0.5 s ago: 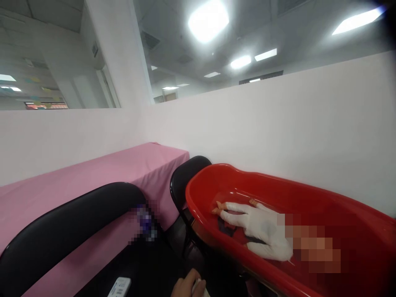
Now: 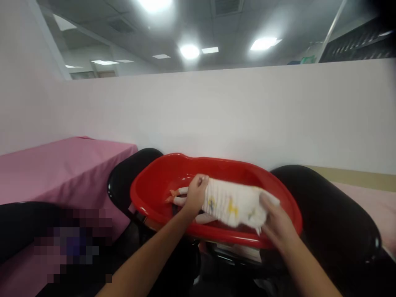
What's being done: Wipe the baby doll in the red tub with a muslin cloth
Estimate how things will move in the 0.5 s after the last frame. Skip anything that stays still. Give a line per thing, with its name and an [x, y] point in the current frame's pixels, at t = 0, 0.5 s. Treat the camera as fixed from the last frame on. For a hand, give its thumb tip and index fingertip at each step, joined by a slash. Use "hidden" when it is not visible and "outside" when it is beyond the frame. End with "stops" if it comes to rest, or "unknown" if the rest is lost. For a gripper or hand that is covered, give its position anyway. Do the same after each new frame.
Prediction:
white muslin cloth with yellow animal print: [234, 204] [238, 181]
left hand: [206, 185]/[206, 191] [237, 197]/[238, 188]

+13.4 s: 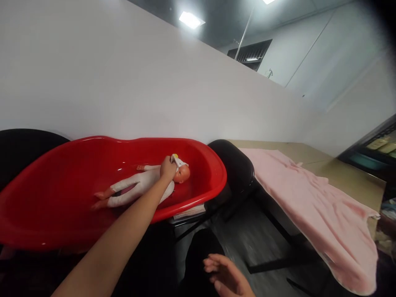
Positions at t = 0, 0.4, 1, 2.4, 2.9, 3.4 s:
white muslin cloth with yellow animal print: [178, 162] [168, 169] [153, 166] [140, 177] [167, 167] hidden
left hand: [175, 161]/[174, 162] [165, 167]/[164, 168] [151, 165]/[151, 166] [137, 176]/[137, 172] [167, 165]/[167, 165] unknown
right hand: [214, 285]/[207, 257] [219, 257]/[215, 237] [198, 208]/[193, 203] [231, 209]/[231, 199] [185, 186]/[177, 167] [184, 184]/[179, 171]

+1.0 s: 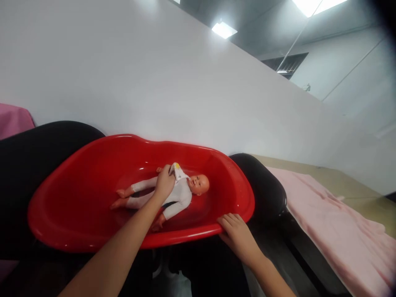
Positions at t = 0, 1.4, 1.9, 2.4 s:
white muslin cloth with yellow animal print: [178, 172] [164, 182] [188, 174] hidden
left hand: [175, 171]/[176, 172] [162, 181]/[162, 176] [189, 172]/[188, 172] unknown
right hand: [221, 230]/[215, 222] [262, 242]/[263, 230] [204, 199]/[197, 175] [203, 196]/[198, 179]

